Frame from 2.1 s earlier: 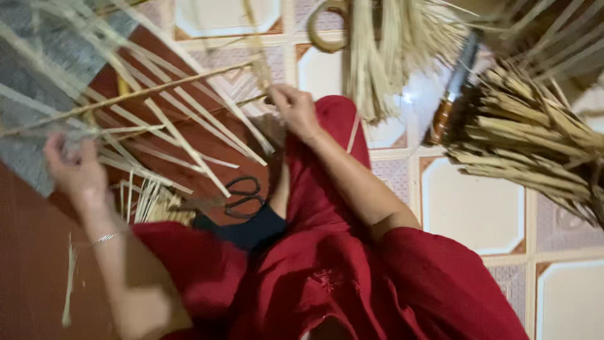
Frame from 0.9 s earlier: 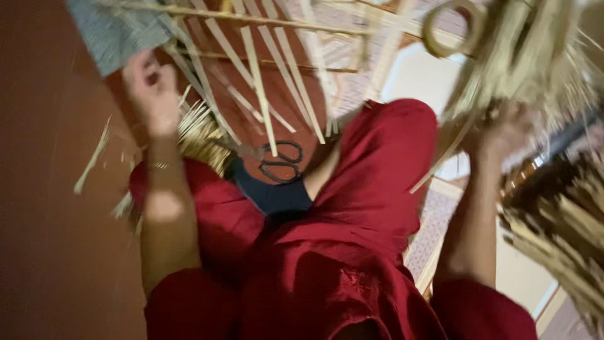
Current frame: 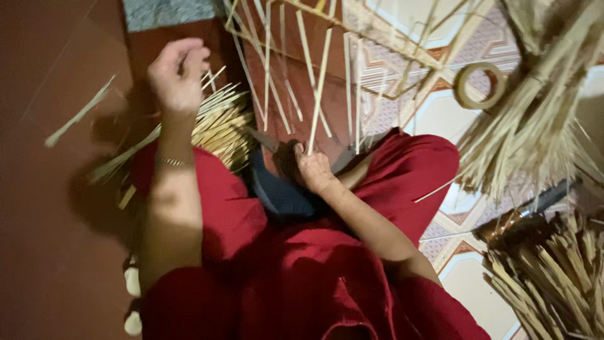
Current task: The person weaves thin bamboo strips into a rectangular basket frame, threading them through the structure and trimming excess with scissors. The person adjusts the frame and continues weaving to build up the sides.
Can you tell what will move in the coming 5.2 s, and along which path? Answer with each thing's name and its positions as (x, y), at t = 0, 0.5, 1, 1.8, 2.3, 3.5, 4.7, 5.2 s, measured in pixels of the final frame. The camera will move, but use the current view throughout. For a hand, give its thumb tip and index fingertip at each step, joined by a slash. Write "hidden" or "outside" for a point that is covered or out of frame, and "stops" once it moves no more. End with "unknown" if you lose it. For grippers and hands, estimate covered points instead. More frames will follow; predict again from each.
bamboo basket frame with strips: (344, 33) (344, 33) (344, 33) (308, 32) (305, 33) (304, 34) (341, 32) (352, 25)
black-handled scissors: (281, 151) (291, 176) (464, 172) (471, 157) (475, 144) (500, 124) (446, 101) (454, 85)
left hand: (197, 48)/(198, 41) (230, 51)/(234, 44) (392, 113)/(393, 91) (407, 95)/(405, 99) (406, 98)/(406, 99) (406, 100)/(407, 104) (211, 25)/(215, 29) outside/(251, 2)
right hand: (302, 157)/(299, 147) (303, 189)/(308, 169) (467, 200)/(446, 169) (471, 180)/(464, 155) (461, 164)/(469, 145) (453, 138)/(454, 145) (457, 106)/(465, 108) (468, 78)/(453, 82)

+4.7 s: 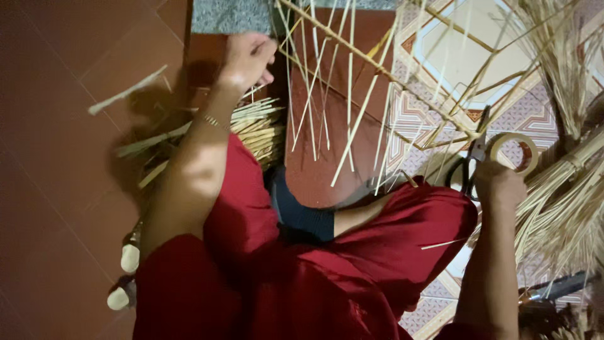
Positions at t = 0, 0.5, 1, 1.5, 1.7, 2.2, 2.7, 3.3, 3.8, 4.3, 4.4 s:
bamboo basket frame with strips: (387, 71) (398, 67) (428, 68) (405, 74) (412, 75) stops
black-handled scissors: (477, 151) (498, 134) stops
left hand: (273, 43)/(275, 46) (310, 23)/(311, 30) (334, 65)/(337, 65) (309, 61)/(309, 68) (316, 65)/(317, 74) (322, 77)/(325, 82) (324, 87)/(321, 90) (324, 91)/(320, 95) (320, 97)/(317, 99) (320, 101)/(316, 103) (319, 104)/(315, 106)
right hand: (482, 159)/(489, 163) (499, 134)/(483, 135) (567, 127)/(568, 120) (471, 137)/(463, 138) (471, 133)/(460, 135) (468, 130)/(454, 131) (466, 128)/(451, 130) stops

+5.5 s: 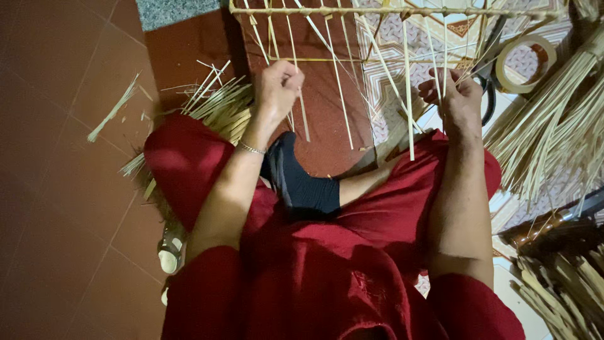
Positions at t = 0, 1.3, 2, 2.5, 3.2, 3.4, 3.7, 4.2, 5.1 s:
bamboo basket frame with strips: (379, 26) (378, 25) (378, 24) (374, 26) (376, 24) (374, 25) (362, 23) (372, 21) (369, 27)
left hand: (302, 74)/(302, 77) (301, 59)/(302, 67) (311, 71)/(304, 48) (322, 67)/(324, 68) (326, 86)/(324, 88) (331, 87)/(322, 73) (355, 83)/(350, 76) (346, 84)/(340, 88) (352, 82)/(351, 87)

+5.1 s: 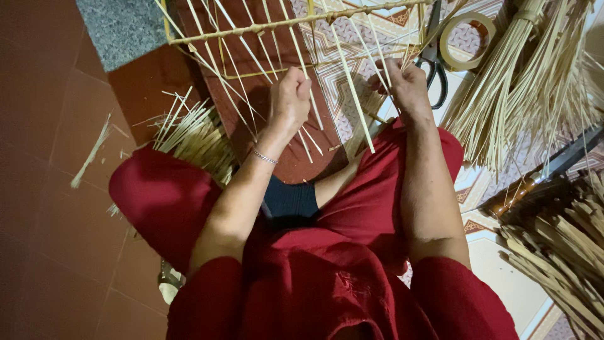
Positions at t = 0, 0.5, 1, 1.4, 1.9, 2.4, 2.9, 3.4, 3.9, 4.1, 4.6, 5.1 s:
left hand: (306, 85)/(305, 91) (312, 94)/(304, 87) (351, 82)/(351, 80) (336, 81)/(334, 86) (339, 83)/(335, 88) (338, 88)/(335, 93) (361, 76)/(360, 77) (351, 83)/(346, 84) (357, 95)/(354, 98) (353, 93)/(349, 95) (351, 98)/(351, 96) (365, 80)/(361, 81)
right hand: (389, 59)/(378, 66) (392, 61)/(383, 62) (425, 55)/(412, 51) (403, 73)/(406, 58) (387, 82)/(391, 71) (382, 83)/(385, 75) (375, 89)/(378, 80) (374, 86)/(378, 81) (373, 88)/(376, 83) (373, 88)/(376, 83) (372, 89)/(375, 85) (375, 88)/(378, 76)

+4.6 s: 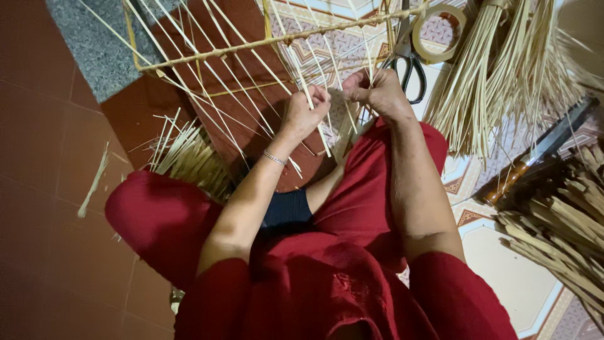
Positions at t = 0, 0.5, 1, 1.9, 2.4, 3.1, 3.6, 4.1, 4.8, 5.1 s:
left hand: (327, 102)/(326, 100) (336, 84)/(333, 86) (332, 90)/(329, 92) (330, 89)/(327, 92) (304, 87)/(291, 71) (306, 33)/(312, 33) (317, 27)/(318, 20) (330, 28)/(325, 20) (340, 27)/(325, 23) (332, 8)/(325, 9)
right hand: (345, 91)/(347, 87) (347, 91)/(349, 79) (404, 26)/(390, 19) (372, 40)/(372, 36) (377, 62)/(397, 42) (334, 84)/(344, 94) (346, 81)/(353, 77) (345, 71)/(351, 73) (369, 64)/(376, 59) (368, 67)/(379, 62)

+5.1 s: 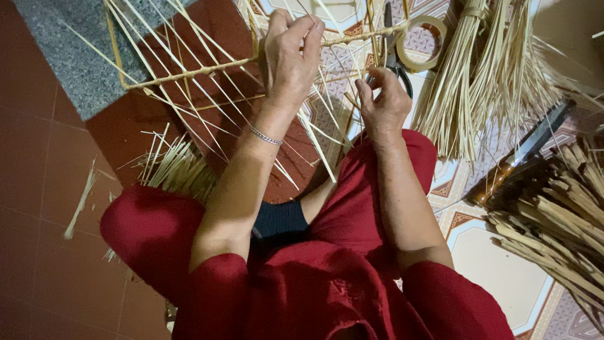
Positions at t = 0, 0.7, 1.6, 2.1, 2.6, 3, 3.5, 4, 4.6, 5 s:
bamboo basket frame with strips: (260, 57) (261, 58) (264, 57) (265, 57) (270, 55) (268, 56) (257, 53) (255, 55) (233, 49) (247, 49)
left hand: (321, 28)/(314, 29) (311, 4)/(308, 13) (326, 15)/(313, 29) (329, 20)/(315, 34) (332, 21)/(319, 33) (333, 20)/(322, 31) (281, 67)/(262, 31) (105, 69)/(105, 71) (125, 39)/(101, 34) (164, 23)/outside
right hand: (359, 82)/(369, 77) (363, 92)/(363, 94) (367, 92)/(364, 88) (362, 96)/(369, 99) (405, 82)/(405, 80) (384, 89)/(385, 84) (386, 90)/(393, 77) (404, 48)/(416, 29) (363, 17)/outside (319, 33)/outside

